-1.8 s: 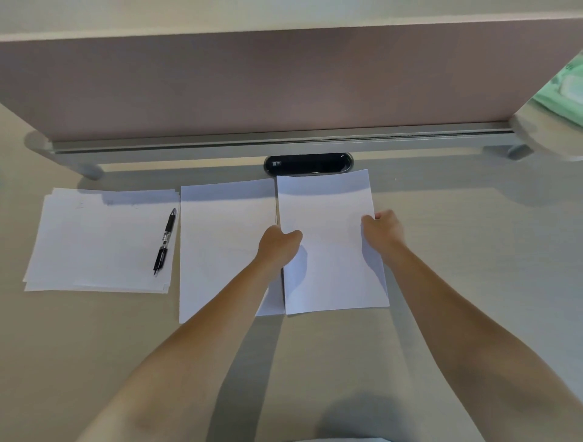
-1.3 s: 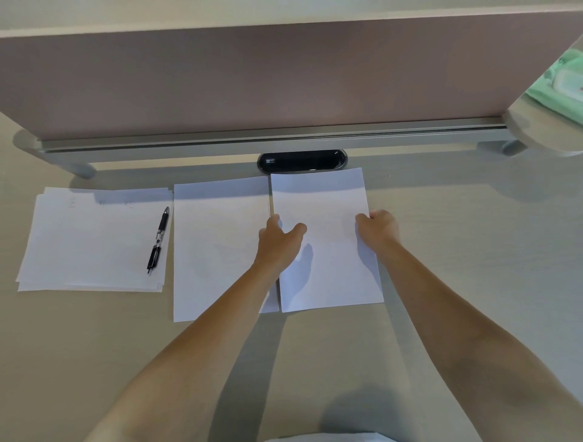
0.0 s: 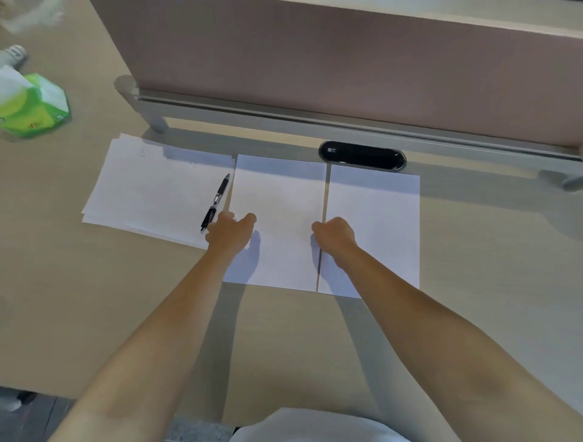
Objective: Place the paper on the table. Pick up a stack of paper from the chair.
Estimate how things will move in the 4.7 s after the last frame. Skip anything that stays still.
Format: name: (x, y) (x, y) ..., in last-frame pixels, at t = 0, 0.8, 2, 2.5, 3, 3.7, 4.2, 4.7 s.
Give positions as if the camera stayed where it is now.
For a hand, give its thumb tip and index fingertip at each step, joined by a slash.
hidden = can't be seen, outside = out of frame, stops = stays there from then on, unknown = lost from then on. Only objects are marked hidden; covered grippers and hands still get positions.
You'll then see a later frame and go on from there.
left hand: (251, 218)/(233, 215) (246, 214)/(229, 219) outside outside outside outside outside outside
right hand: (319, 228)/(321, 235) (318, 230)/(317, 235) outside outside outside outside outside outside

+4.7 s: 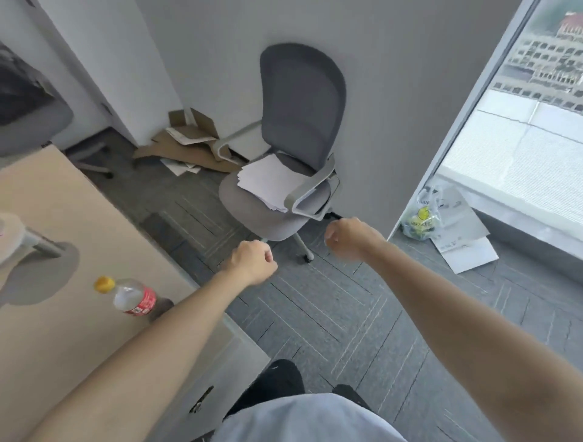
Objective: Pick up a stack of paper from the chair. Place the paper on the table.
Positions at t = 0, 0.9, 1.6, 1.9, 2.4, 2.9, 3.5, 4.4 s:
white paper stack: (272, 181) (272, 181) (272, 181) (272, 181) (274, 181) (273, 180) (274, 181) (233, 127)
left hand: (272, 261)/(270, 265) (251, 157)/(250, 161) (259, 188)/(251, 194) (266, 187)/(265, 192) (266, 187)/(264, 192) (269, 186)/(268, 190) (266, 189)/(263, 195) (224, 135)/(230, 140)
right hand: (336, 239)/(329, 243) (286, 129)/(288, 135) (282, 161)/(282, 164) (286, 172)/(287, 175) (285, 171)/(287, 173) (284, 173)/(287, 172) (280, 170)/(280, 172) (229, 112)/(228, 120)

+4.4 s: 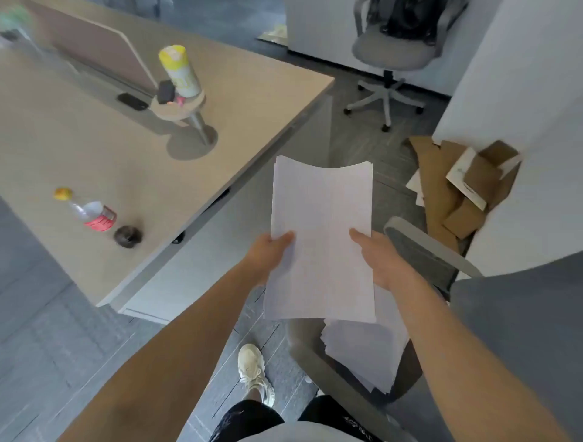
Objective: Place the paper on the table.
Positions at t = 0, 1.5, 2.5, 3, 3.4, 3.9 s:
white paper stack: (322, 242) outside outside outside outside outside
left hand: (294, 234)/(295, 243) outside outside outside outside outside
right hand: (348, 227)/(344, 230) outside outside outside outside outside

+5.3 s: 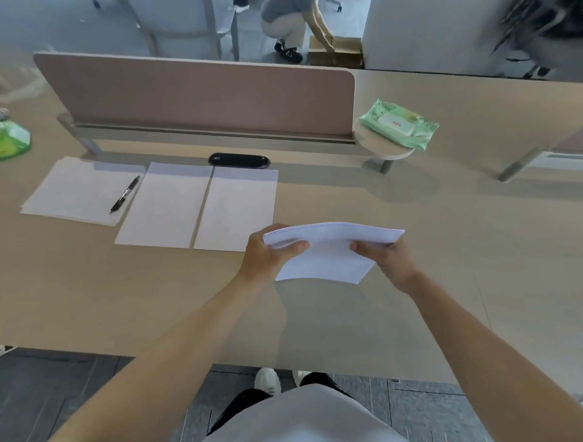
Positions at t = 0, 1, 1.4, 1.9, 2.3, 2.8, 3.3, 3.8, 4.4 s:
white paper stack: (328, 251) (324, 250) (328, 246) (326, 247) (324, 247) (324, 248) (322, 225) (327, 231) (345, 184)
left hand: (310, 243)/(303, 236) (281, 220)/(292, 227) (285, 220)/(297, 225) (281, 201)/(294, 220) (275, 208)/(286, 224) (302, 230)/(296, 215) (297, 190)/(297, 188) (300, 200)/(296, 213) (316, 189)/(311, 181)
right hand: (352, 246)/(349, 238) (349, 246)/(347, 237) (350, 243)/(347, 235) (348, 246)/(347, 239) (343, 247)/(339, 240) (345, 245)/(341, 237) (356, 211)/(351, 219) (355, 209)/(353, 218) (360, 181)/(361, 178)

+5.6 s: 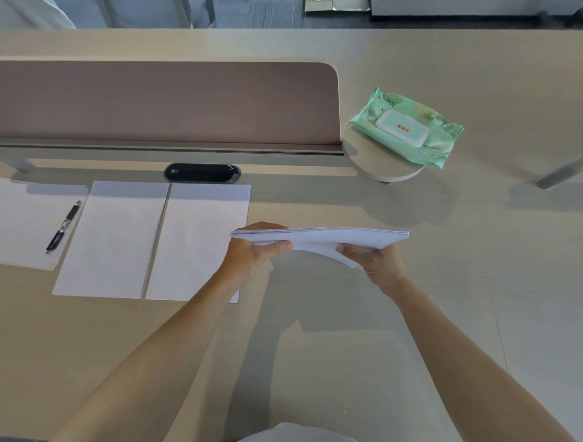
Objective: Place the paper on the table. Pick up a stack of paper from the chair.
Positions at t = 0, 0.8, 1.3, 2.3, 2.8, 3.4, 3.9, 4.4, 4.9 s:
white paper stack: (319, 242) (311, 228) (305, 249) (302, 243) (300, 245) (305, 243) stops
left hand: (292, 244)/(287, 231) (290, 211)/(283, 207) (266, 238)/(267, 246) (265, 241)/(258, 244) (264, 240)/(256, 244) (270, 240)/(260, 243) (266, 239)/(267, 244) (281, 334)/(275, 344) outside
right hand: (338, 245)/(339, 234) (352, 215)/(341, 223) (337, 235)/(342, 247) (339, 239)/(345, 244) (334, 239)/(340, 244) (337, 238)/(341, 241) (343, 240)/(354, 237) (415, 386)/(424, 368) outside

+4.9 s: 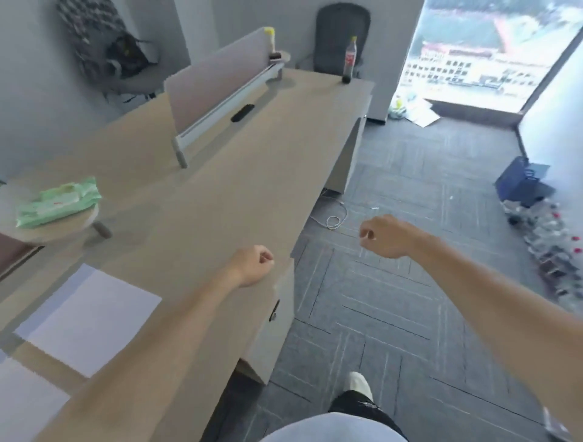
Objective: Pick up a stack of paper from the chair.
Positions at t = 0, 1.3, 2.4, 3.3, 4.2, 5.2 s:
left hand: (271, 261)/(272, 260) (460, 102)/(462, 104) (394, 42)/(397, 42) (329, 51)/(331, 53) (322, 87)/(323, 91) (324, 85)/(321, 89)
right hand: (361, 239)/(361, 238) (511, 97)/(508, 100) (423, 33)/(421, 36) (345, 34)/(344, 37) (328, 78)/(330, 78) (328, 79)/(328, 79)

